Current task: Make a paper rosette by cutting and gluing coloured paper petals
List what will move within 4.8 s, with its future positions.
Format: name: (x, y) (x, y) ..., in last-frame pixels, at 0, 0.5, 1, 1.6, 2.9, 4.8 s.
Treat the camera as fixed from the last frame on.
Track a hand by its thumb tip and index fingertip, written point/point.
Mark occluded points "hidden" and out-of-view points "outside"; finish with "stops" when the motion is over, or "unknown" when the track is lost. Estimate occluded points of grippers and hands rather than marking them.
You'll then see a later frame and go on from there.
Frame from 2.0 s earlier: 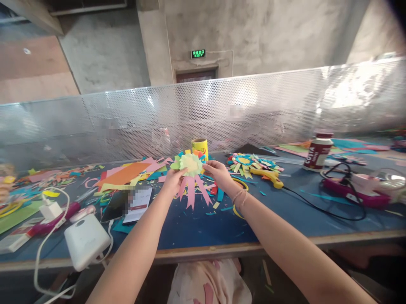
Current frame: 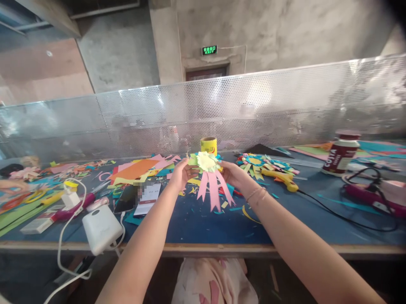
paper rosette with pink ribbon tails: (207, 167) (206, 170) (203, 192) stops
small orange paper petal strip: hidden hidden hidden hidden (203, 168) (193, 166)
left hand: (190, 158)/(191, 161) (182, 165)/(181, 167) (200, 186)/(197, 179) (198, 185)/(198, 177) (205, 168)/(204, 167) (194, 163)/(191, 167)
right hand: (217, 163)/(216, 162) (213, 169)/(215, 167) (221, 178)/(218, 179) (224, 178)/(225, 181) (208, 170)/(205, 169) unknown

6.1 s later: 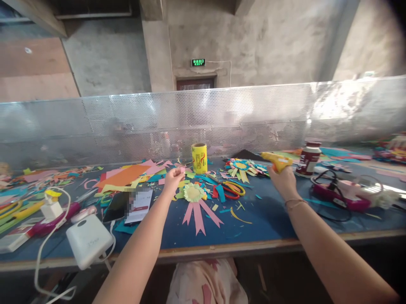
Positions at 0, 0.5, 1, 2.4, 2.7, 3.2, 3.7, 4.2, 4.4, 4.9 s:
yellow hot glue gun: (278, 160) (265, 168) (237, 170) (232, 158) (228, 161) stops
small orange paper petal strip: (183, 170) (184, 170) (191, 179) (220, 170) (216, 176) (205, 172) stops
left hand: (186, 172)/(183, 172) (186, 170)/(185, 172) (196, 182)/(197, 177) (221, 178)/(222, 177) (217, 179)/(214, 178) (206, 174)/(204, 175) (201, 172)/(200, 174) stops
right hand: (268, 167)/(279, 168) (257, 173)/(266, 173) (233, 185)/(238, 176) (221, 172)/(228, 168) (218, 173)/(226, 169) (222, 171)/(230, 170) (227, 173)/(230, 169) stops

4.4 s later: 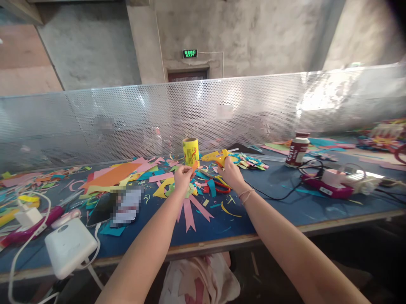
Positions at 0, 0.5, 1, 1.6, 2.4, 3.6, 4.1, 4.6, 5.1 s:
yellow hot glue gun: (216, 157) (216, 157) (231, 174) (238, 177) stops
small orange paper petal strip: (194, 165) (194, 165) (190, 161) (198, 165) (198, 167) (202, 166) stops
left hand: (194, 167)/(191, 169) (194, 166)/(191, 169) (193, 168)/(189, 167) (200, 168)/(197, 167) (200, 167)/(198, 167) (203, 168)/(201, 167) (203, 168)/(201, 167) (203, 168)/(202, 168) (204, 169)/(205, 168)
right hand: (219, 167)/(222, 163) (219, 167)/(222, 163) (229, 178)/(233, 172) (203, 172)/(199, 171) (203, 172)/(200, 173) (203, 167)/(206, 167) stops

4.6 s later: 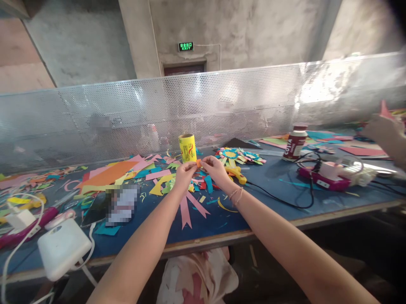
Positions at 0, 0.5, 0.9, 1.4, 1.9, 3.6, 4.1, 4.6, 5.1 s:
yellow hot glue gun: (235, 172) (235, 172) (235, 172) (235, 172) (235, 172) (235, 172) (232, 171) (227, 171) (230, 152)
small orange paper petal strip: (199, 163) (199, 165) (199, 165) (199, 165) (199, 165) (200, 164) (190, 163) (191, 167) (191, 166)
left hand: (199, 165)/(198, 164) (200, 165)/(201, 164) (201, 166)/(201, 164) (201, 165)/(201, 165) (202, 165)/(201, 165) (201, 165)/(199, 165) (190, 164)/(188, 163) (192, 167)/(191, 167) (192, 168)/(192, 168)
right hand: (199, 162)/(203, 164) (200, 162)/(203, 163) (199, 163)/(203, 164) (199, 164)/(203, 164) (199, 163)/(202, 164) (201, 162)/(204, 164) (229, 174)/(237, 166) (227, 177)/(232, 177) (224, 163)/(226, 162)

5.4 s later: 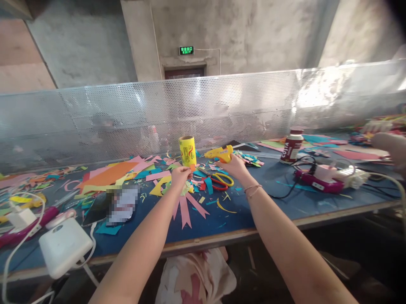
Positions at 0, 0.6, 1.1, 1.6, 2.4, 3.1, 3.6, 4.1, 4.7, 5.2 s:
yellow hot glue gun: (220, 154) (212, 159) (212, 159) (212, 159) (261, 171) (266, 173) stops
small orange paper petal strip: (192, 168) (193, 169) (193, 169) (193, 168) (192, 167) (182, 160) (185, 161) (187, 159) (200, 155) (197, 158)
left hand: (194, 170)/(193, 170) (195, 170)/(193, 172) (196, 170)/(193, 171) (196, 169)/(193, 171) (193, 168)/(192, 167) (184, 162)/(182, 162) (186, 162)/(183, 163) (187, 162)/(186, 162) (178, 184)/(171, 179) (179, 186)/(175, 177)
right hand: (217, 163)/(223, 161) (214, 168)/(217, 165) (214, 168)/(216, 165) (215, 168)/(217, 165) (264, 171)/(268, 169) (182, 161)/(188, 160) (185, 161)/(190, 159) (187, 160)/(191, 162) (199, 156)/(203, 160) (197, 158)/(201, 161)

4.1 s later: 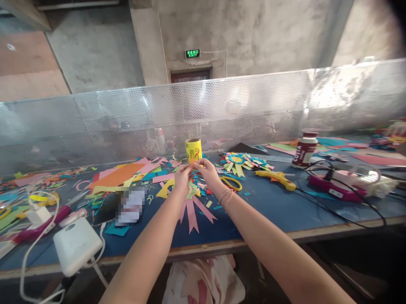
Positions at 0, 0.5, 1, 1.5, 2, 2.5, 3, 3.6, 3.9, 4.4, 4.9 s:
paper rosette with pink ribbon tails: (192, 195) (188, 192) (189, 193) (180, 185) (184, 182) (172, 158) (168, 159) (184, 160) (184, 161) (183, 161) (187, 162)
small orange paper petal strip: (193, 162) (206, 158) (204, 161) (207, 159) (207, 158) (207, 155) (187, 174) (191, 171) (191, 172) (191, 172) hidden
left hand: (194, 165)/(192, 165) (184, 187)/(177, 181) (185, 189)/(181, 180) (182, 171)/(189, 163) (184, 170)/(191, 161) (171, 163)/(165, 160) (167, 162)/(162, 159) (181, 165)/(177, 160) stops
right hand: (194, 163)/(197, 165) (206, 159)/(209, 162) (204, 161)/(208, 164) (207, 159)/(211, 162) (207, 159)/(211, 162) (209, 156)/(212, 157) (189, 175)/(193, 175) (190, 170)/(193, 172) (191, 171)/(193, 170) (191, 171)/(194, 169) (190, 171)/(191, 165)

